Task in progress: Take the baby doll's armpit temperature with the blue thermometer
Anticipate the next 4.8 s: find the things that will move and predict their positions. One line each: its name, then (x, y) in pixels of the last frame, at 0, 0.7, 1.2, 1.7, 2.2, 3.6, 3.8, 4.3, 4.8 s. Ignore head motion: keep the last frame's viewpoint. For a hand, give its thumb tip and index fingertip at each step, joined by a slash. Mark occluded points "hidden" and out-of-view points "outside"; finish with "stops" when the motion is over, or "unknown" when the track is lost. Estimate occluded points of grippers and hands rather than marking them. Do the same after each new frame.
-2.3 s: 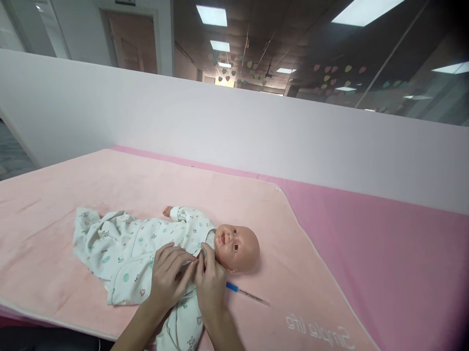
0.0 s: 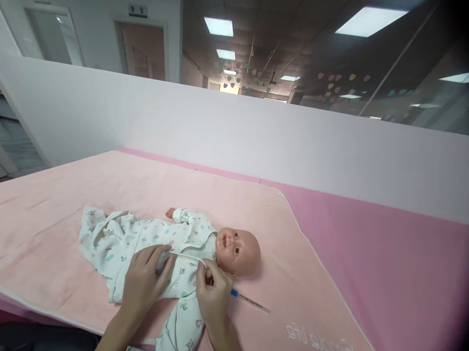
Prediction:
blue-capped glass thermometer: (250, 301) (250, 301) (250, 301) (250, 301) (250, 301) (255, 267) (211, 232) hidden hidden
white patterned baby onesie: (154, 252) (155, 253) (155, 252) (155, 253) (154, 255) (156, 264) (156, 263) (161, 256) (159, 258)
left hand: (172, 257)/(170, 249) (155, 267)/(156, 263) (150, 259)/(157, 253) (153, 265)/(158, 254) (144, 267)/(147, 258) (196, 211)/(198, 216) (199, 211)/(201, 216) (187, 218)/(198, 207) (183, 208)/(201, 201)
right hand: (203, 264)/(199, 272) (206, 261)/(202, 261) (205, 261)/(201, 264) (204, 261)/(200, 266) (204, 259)/(200, 267) (291, 285)/(294, 291) (227, 233)/(227, 238) (212, 217)/(211, 221) (211, 227)/(207, 227)

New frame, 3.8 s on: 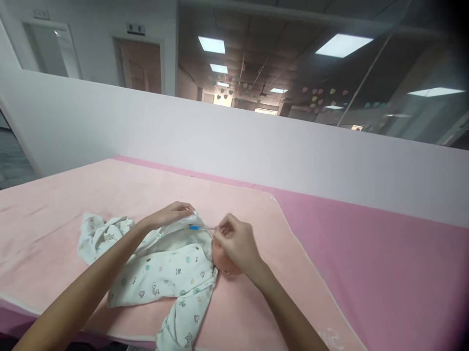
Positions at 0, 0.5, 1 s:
left hand: (196, 213)/(198, 218) (184, 221)/(195, 211) (180, 212)/(197, 205)
right hand: (221, 230)/(221, 235) (208, 218)/(206, 222) (207, 228)/(203, 229)

